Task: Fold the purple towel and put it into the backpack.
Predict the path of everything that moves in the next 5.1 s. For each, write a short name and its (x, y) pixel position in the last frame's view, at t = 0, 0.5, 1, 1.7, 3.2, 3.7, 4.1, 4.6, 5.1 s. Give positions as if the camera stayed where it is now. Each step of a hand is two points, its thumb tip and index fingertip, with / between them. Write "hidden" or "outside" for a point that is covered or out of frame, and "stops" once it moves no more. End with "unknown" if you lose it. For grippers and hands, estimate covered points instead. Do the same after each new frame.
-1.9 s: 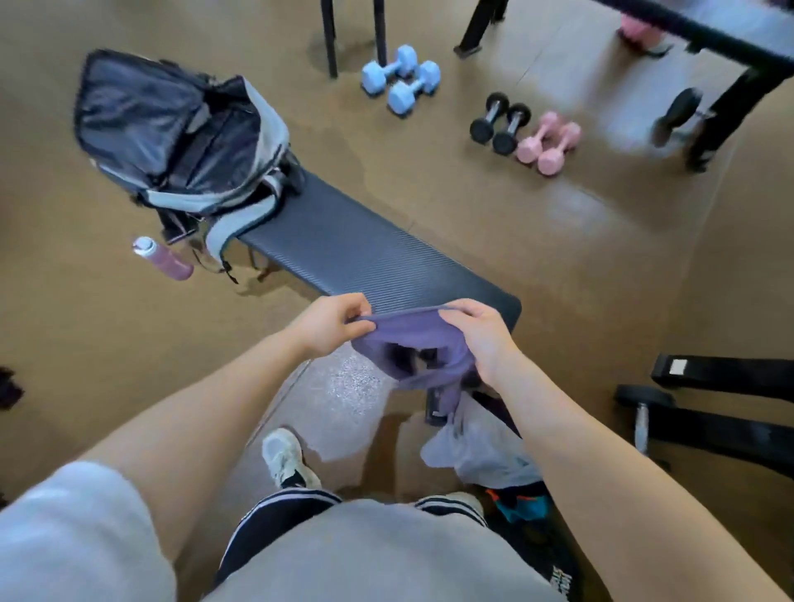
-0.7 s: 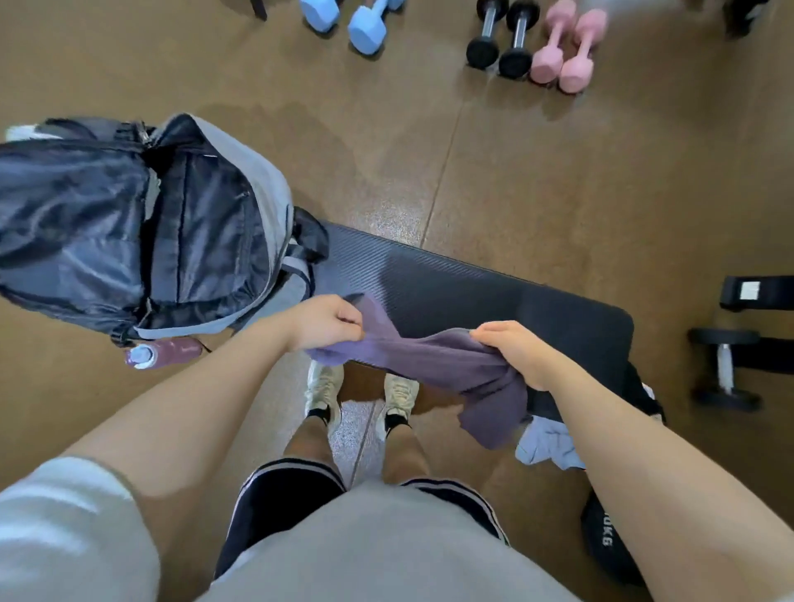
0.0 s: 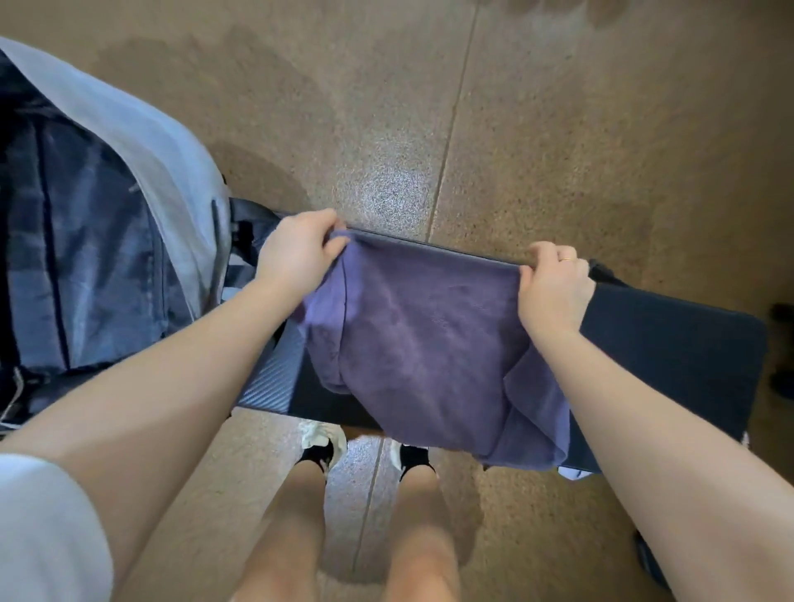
purple towel: (428, 348) (430, 322) (451, 351) (549, 396) (559, 416) (555, 411) (550, 404) (504, 396) (488, 394)
left hand: (340, 231)/(334, 230) (431, 377)/(434, 374) (566, 450)/(545, 428) (674, 501)/(672, 494) (428, 390)/(434, 393) (466, 415)/(419, 391) (450, 413)/(442, 411) (345, 423)/(333, 429) (358, 419)/(347, 427)
right hand: (529, 268)/(536, 252) (525, 401)/(534, 391) (592, 380)/(580, 385) outside/(770, 377) (435, 342)/(426, 332) (429, 301)/(426, 301) (434, 304)/(415, 291) (402, 282)/(391, 273) (383, 266)/(387, 259)

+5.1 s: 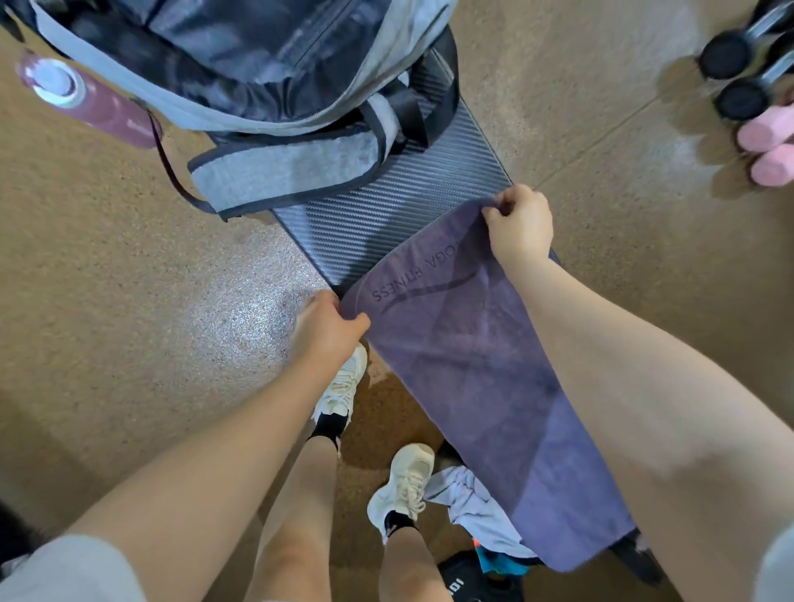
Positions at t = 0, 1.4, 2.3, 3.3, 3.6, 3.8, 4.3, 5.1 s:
purple towel: (490, 372) (542, 439) (509, 412) outside outside (578, 501) (548, 401) (540, 410)
left hand: (360, 311)/(343, 311) (536, 566)/(541, 581) (540, 324)/(542, 309) outside (552, 515)/(560, 528) (566, 380)/(571, 394) (582, 270)/(590, 264) (438, 417)/(472, 377)
right hand: (490, 206)/(494, 204) (611, 478)/(612, 477) (582, 456)/(578, 448) outside outside (679, 539)/(681, 531) (667, 416)/(666, 406) (512, 493)/(549, 475)

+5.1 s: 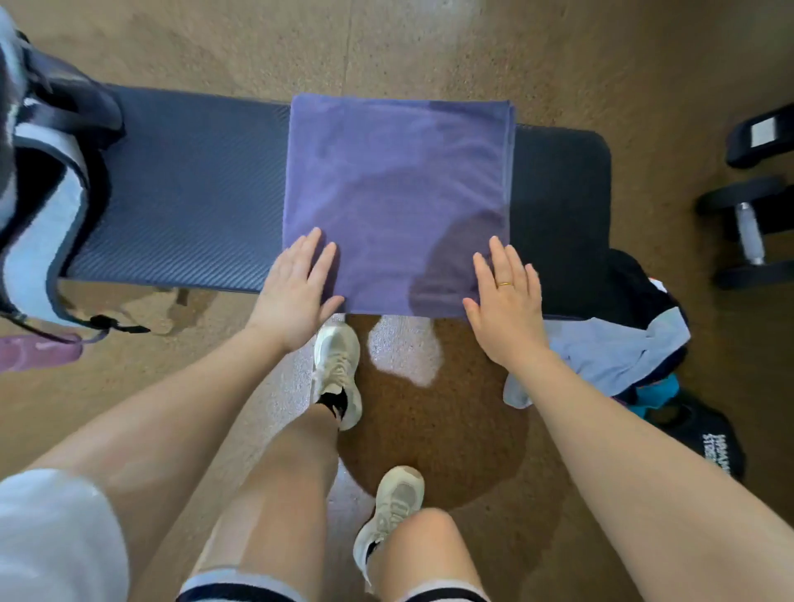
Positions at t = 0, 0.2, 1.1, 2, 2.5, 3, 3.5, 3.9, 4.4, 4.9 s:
purple towel: (399, 207) (400, 212) (396, 245) (394, 251) (393, 248) (401, 205) (391, 210) (401, 221) (372, 220) (383, 232)
left hand: (340, 297)/(326, 241) (380, 313)/(368, 265) (344, 312)/(360, 288) (295, 265)/(302, 275) (283, 200)/(290, 208) (307, 152)/(299, 126) (373, 243)/(359, 156) (367, 272)/(360, 173) (430, 289)/(434, 269) (458, 290)/(467, 283)
right hand: (466, 293)/(480, 249) (437, 310)/(444, 278) (462, 316)/(451, 296) (506, 263)/(494, 277) (509, 204)/(505, 207) (506, 153)/(516, 148) (418, 197)/(435, 154) (472, 214)/(499, 174) (469, 200)/(472, 186) (484, 199)/(485, 189)

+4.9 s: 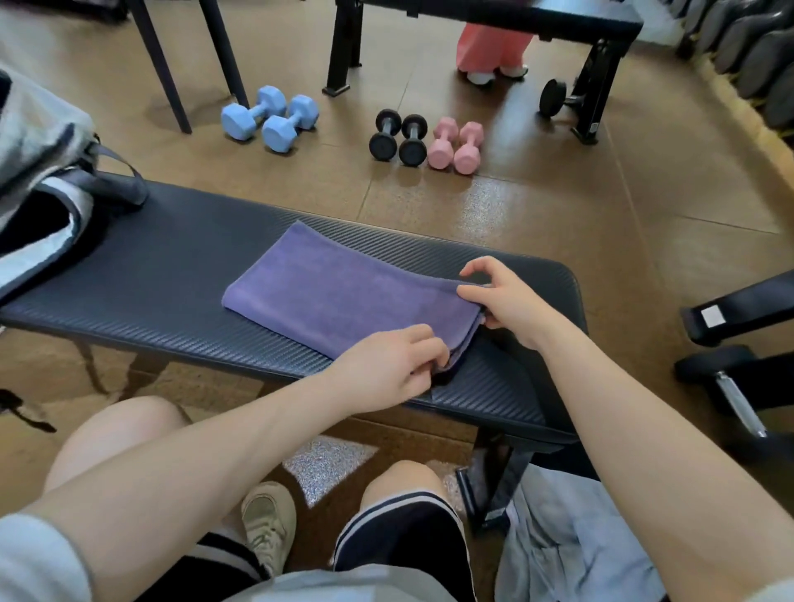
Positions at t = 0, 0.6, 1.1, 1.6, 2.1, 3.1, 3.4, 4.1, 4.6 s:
purple towel: (354, 302) (326, 289) (325, 279) (297, 276) (290, 272) (330, 274) (330, 259) (66, 217) outside
left hand: (427, 366)/(438, 361) (315, 289)/(316, 285) (341, 317)/(328, 312) (269, 264)/(261, 246) (255, 258)/(226, 257) (336, 338)/(317, 286) (323, 290)/(314, 275) (29, 210)/outside outside
right hand: (458, 288)/(459, 280) (356, 240)/(372, 254) (374, 258)/(387, 256) (307, 291)/(342, 239) (292, 311)/(340, 248) (357, 271)/(348, 241) (355, 259)/(346, 241) (51, 222)/(67, 196) outside

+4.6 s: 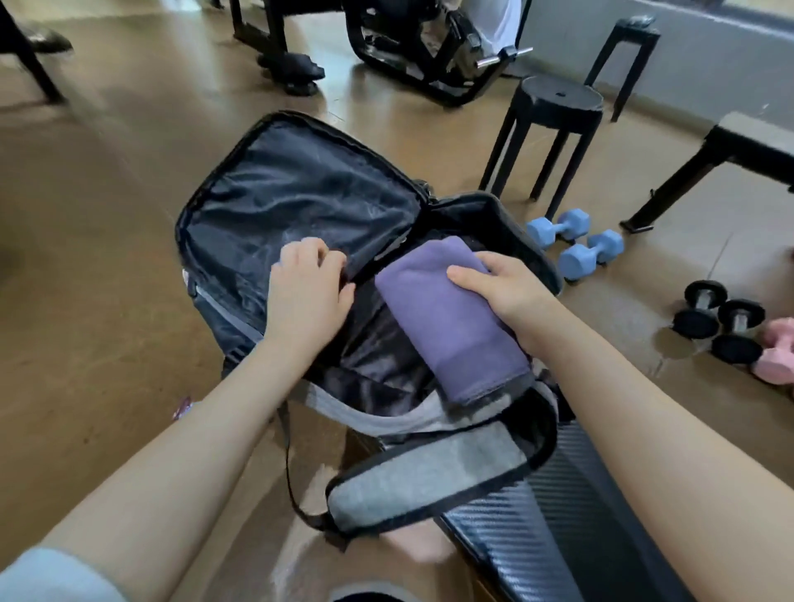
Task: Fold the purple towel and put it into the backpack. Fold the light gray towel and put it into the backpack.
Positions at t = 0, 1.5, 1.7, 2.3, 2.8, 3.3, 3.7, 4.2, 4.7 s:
purple towel: (453, 323) (345, 303) (363, 294) hidden hidden hidden hidden hidden hidden
left hand: (352, 293)/(334, 266) (338, 294)/(328, 276) (388, 302)/(374, 267) outside unknown
right hand: (446, 270)/(447, 281) (369, 321)/(380, 283) (425, 309)/(426, 280) outside outside outside outside unknown

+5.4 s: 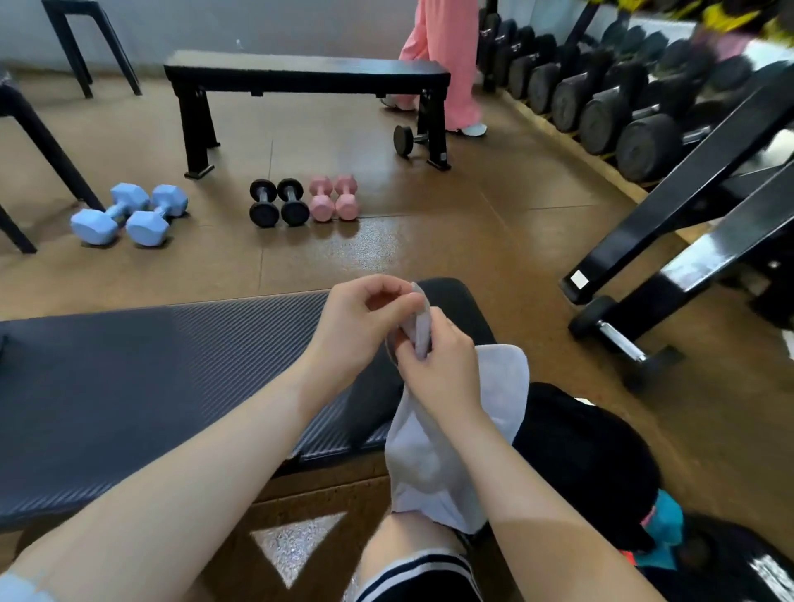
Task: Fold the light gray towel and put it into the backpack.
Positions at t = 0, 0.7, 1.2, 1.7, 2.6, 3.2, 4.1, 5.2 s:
light gray towel: (447, 434) (583, 482) (355, 462) (179, 428) (204, 416) (269, 409) (264, 408) (215, 440)
left hand: (418, 299)/(421, 299) (598, 398)/(619, 417) (200, 329)/(207, 341) (1, 296)/outside (236, 387)/(228, 375) (303, 364)/(264, 337) (381, 386)/(356, 337) outside
right hand: (397, 331)/(405, 330) (650, 420)/(630, 418) (332, 318)/(332, 321) (143, 305)/(151, 309) (280, 411)/(293, 401) (356, 298)/(358, 281) (467, 308)/(468, 277) (85, 314)/(93, 315)

